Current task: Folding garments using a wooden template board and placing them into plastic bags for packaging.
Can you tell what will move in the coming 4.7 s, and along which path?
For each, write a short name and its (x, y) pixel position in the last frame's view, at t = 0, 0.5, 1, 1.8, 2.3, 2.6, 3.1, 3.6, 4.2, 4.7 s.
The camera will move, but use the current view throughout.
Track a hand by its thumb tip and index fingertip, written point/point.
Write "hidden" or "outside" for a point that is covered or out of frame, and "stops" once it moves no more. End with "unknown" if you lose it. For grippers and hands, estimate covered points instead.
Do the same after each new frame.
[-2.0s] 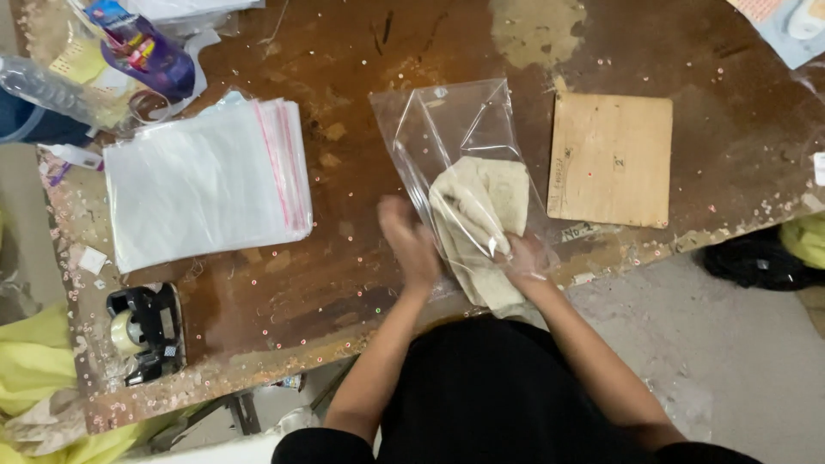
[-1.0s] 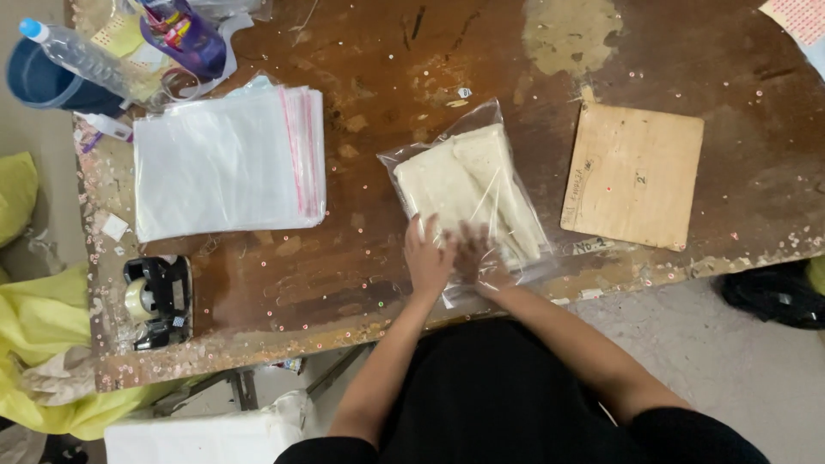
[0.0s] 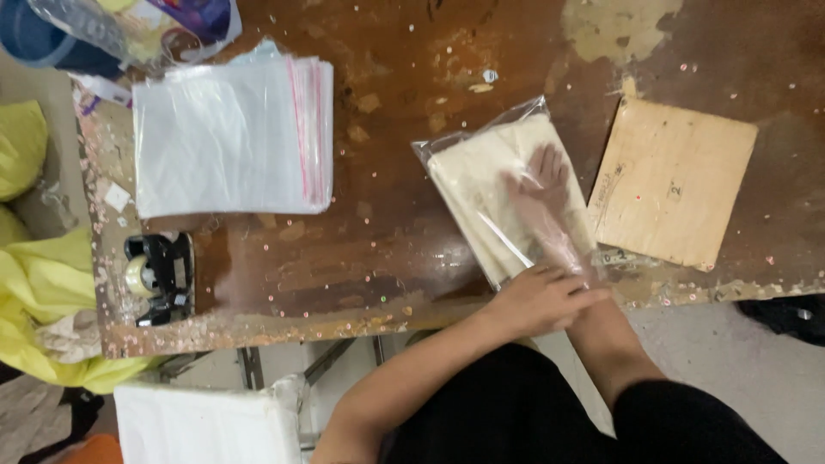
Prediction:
clear plastic bag: (511, 200) (506, 204) (504, 205) (498, 180) (495, 169) (497, 168) (494, 177) (487, 185) (485, 187) (481, 183)
cream lace garment: (508, 196) (506, 204) (503, 202) (498, 175) (493, 161) (495, 160) (493, 165) (487, 171) (484, 175) (481, 183)
left hand: (576, 310)/(588, 292) (495, 252)/(486, 220) (464, 246)/(447, 243) (520, 265)/(528, 238) (514, 247)/(529, 239) (486, 262)/(485, 221) (442, 267)/(440, 253) (426, 249)/(431, 251) (417, 266)/(423, 260) (415, 241)/(412, 245)
right hand: (500, 176)/(541, 149) (536, 252)/(574, 222) (529, 259)/(524, 262) (515, 252)/(503, 254) (498, 226)/(482, 221) (511, 232)/(498, 227) (450, 276)/(446, 265) (478, 308)/(478, 306) (565, 293)/(550, 274) (551, 240)/(551, 247)

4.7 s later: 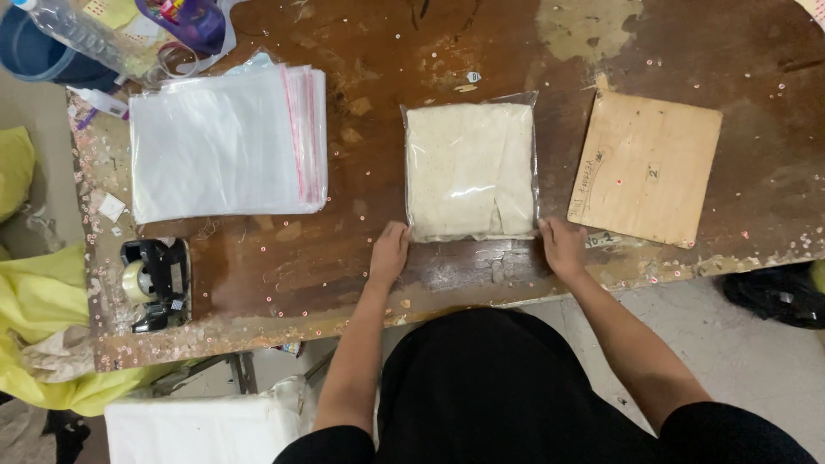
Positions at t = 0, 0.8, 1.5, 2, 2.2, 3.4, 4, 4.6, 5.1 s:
left hand: (410, 230)/(407, 235) (415, 221)/(409, 213) (404, 205)/(399, 203) (486, 262)/(489, 244) (473, 333)/(494, 318) outside outside outside outside
right hand: (540, 223)/(540, 230) (454, 234)/(431, 232) (473, 140)/(470, 121) (504, 258)/(511, 235) (498, 335)/(519, 321) outside outside outside outside

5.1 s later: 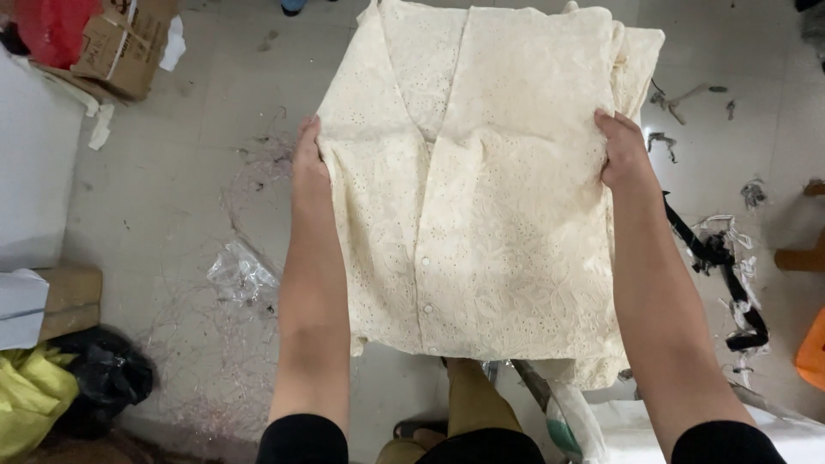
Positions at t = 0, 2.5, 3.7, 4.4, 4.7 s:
cream lace garment: (467, 180) outside outside outside outside
left hand: (318, 110)/(322, 116) outside outside outside outside

